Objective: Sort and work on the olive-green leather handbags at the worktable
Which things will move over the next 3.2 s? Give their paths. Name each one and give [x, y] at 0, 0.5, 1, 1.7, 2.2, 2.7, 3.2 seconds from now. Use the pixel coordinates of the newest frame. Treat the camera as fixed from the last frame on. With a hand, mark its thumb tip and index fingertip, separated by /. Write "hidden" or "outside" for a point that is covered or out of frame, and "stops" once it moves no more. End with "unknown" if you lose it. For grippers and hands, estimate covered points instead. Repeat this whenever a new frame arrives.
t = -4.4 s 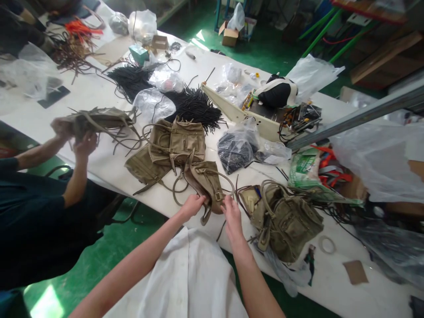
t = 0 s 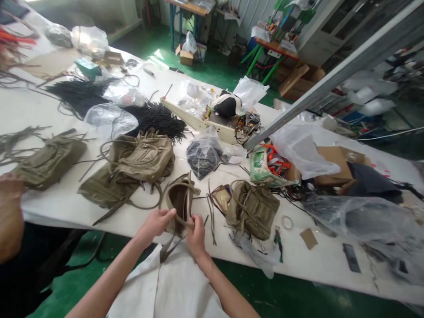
olive-green leather handbag: [179, 203] [176, 203] [180, 203] [176, 202] [172, 210] [172, 207] [173, 211]
left hand: [177, 208]/[175, 218] [184, 210]/[182, 216] [188, 225]/[180, 212] [181, 221]/[174, 211] [181, 211]/[171, 216] [179, 212]/[169, 218] [156, 208]/[158, 218]
right hand: [192, 218]/[190, 218] [202, 185]/[200, 189] [180, 162]/[181, 165] [173, 242]/[179, 255] [160, 265]/[160, 257] [163, 275]/[167, 275] [176, 218]/[177, 207]

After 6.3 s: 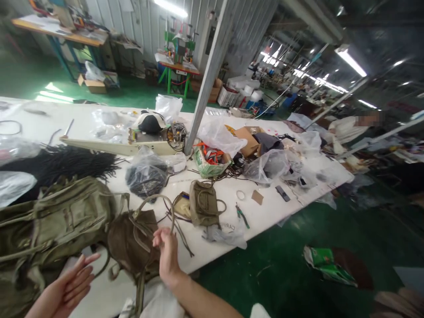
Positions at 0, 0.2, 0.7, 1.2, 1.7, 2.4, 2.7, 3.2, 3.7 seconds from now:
olive-green leather handbag: [134, 243] [138, 254] [152, 252] [161, 248] [153, 252] [146, 254] stops
right hand: [167, 233]/[160, 237] [173, 245]/[168, 249] [181, 250]/[179, 250] [181, 246]/[180, 247] [168, 211]/[173, 218] [138, 199]/[139, 199] [137, 197]/[140, 200] [140, 198]/[141, 199] [139, 197]/[138, 194]

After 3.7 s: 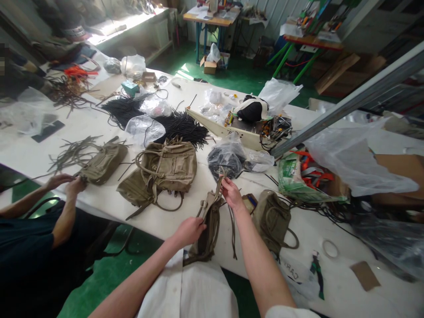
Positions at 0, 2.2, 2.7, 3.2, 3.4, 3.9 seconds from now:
olive-green leather handbag: [207, 226] [195, 153] [173, 162] stops
left hand: [204, 225]/[201, 232] [170, 133]/[161, 147] unknown
right hand: [222, 181]/[220, 177] [170, 191]/[166, 189] [198, 221]/[195, 220] [282, 246]/[280, 252] [285, 242]/[286, 248] [288, 223]/[288, 223]

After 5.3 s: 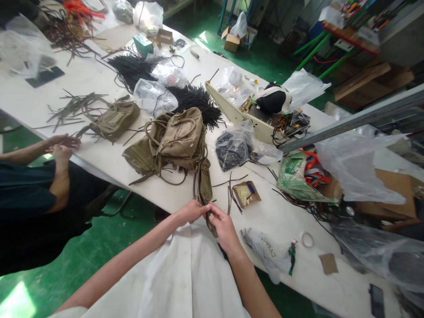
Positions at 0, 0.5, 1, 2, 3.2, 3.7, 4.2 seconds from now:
olive-green leather handbag: [205, 187] [208, 189] [207, 188] [208, 192] [214, 176] [183, 121] [179, 136]
left hand: [212, 205]/[204, 217] [218, 204]/[210, 211] [214, 205]/[209, 211] [207, 217]/[203, 217] [229, 197]/[219, 196] unknown
right hand: [209, 216]/[208, 203] [213, 227]/[212, 221] [212, 230]/[211, 221] [224, 171]/[223, 171] unknown

